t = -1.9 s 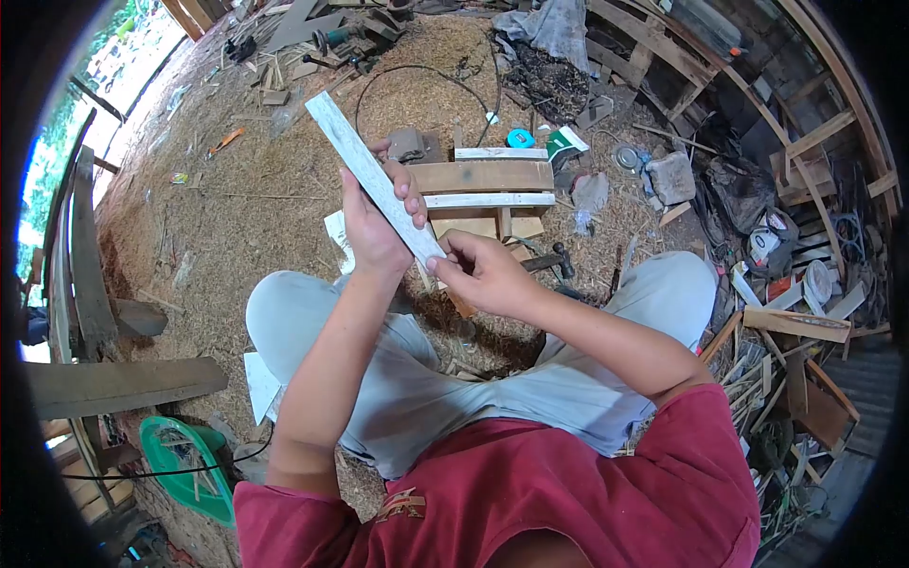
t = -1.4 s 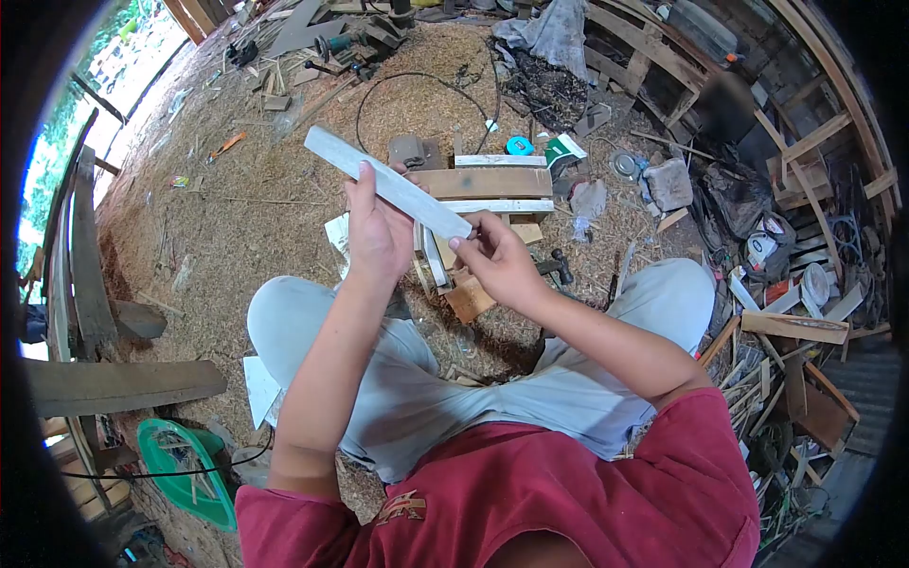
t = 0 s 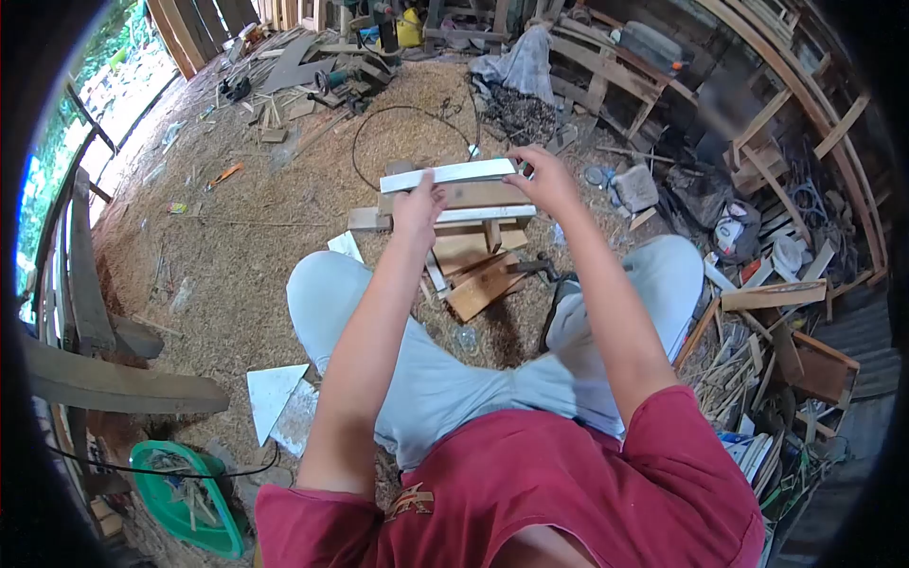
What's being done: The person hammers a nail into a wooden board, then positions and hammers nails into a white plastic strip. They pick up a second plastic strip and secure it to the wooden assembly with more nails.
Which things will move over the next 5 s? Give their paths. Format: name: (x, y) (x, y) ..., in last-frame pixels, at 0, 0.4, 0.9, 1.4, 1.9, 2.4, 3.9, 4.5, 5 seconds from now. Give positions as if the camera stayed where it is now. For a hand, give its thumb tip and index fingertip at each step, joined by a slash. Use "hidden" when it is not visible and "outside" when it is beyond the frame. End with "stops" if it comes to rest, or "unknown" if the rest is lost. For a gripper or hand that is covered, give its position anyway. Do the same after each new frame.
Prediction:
white plastic strip: (447, 173) (464, 205) (458, 229) (457, 227) (457, 230) (458, 241) stops
left hand: (424, 170)/(428, 178) (408, 196)/(407, 196) (414, 236)/(409, 230) (417, 232)/(410, 226) (417, 236)/(413, 236) (418, 249)/(413, 252) (417, 252)/(410, 250) stops
right hand: (506, 180)/(508, 157) (504, 213)/(512, 196) (498, 232)/(501, 221) (495, 230)/(498, 222) (498, 226)/(499, 228) (498, 237)/(502, 241) stops

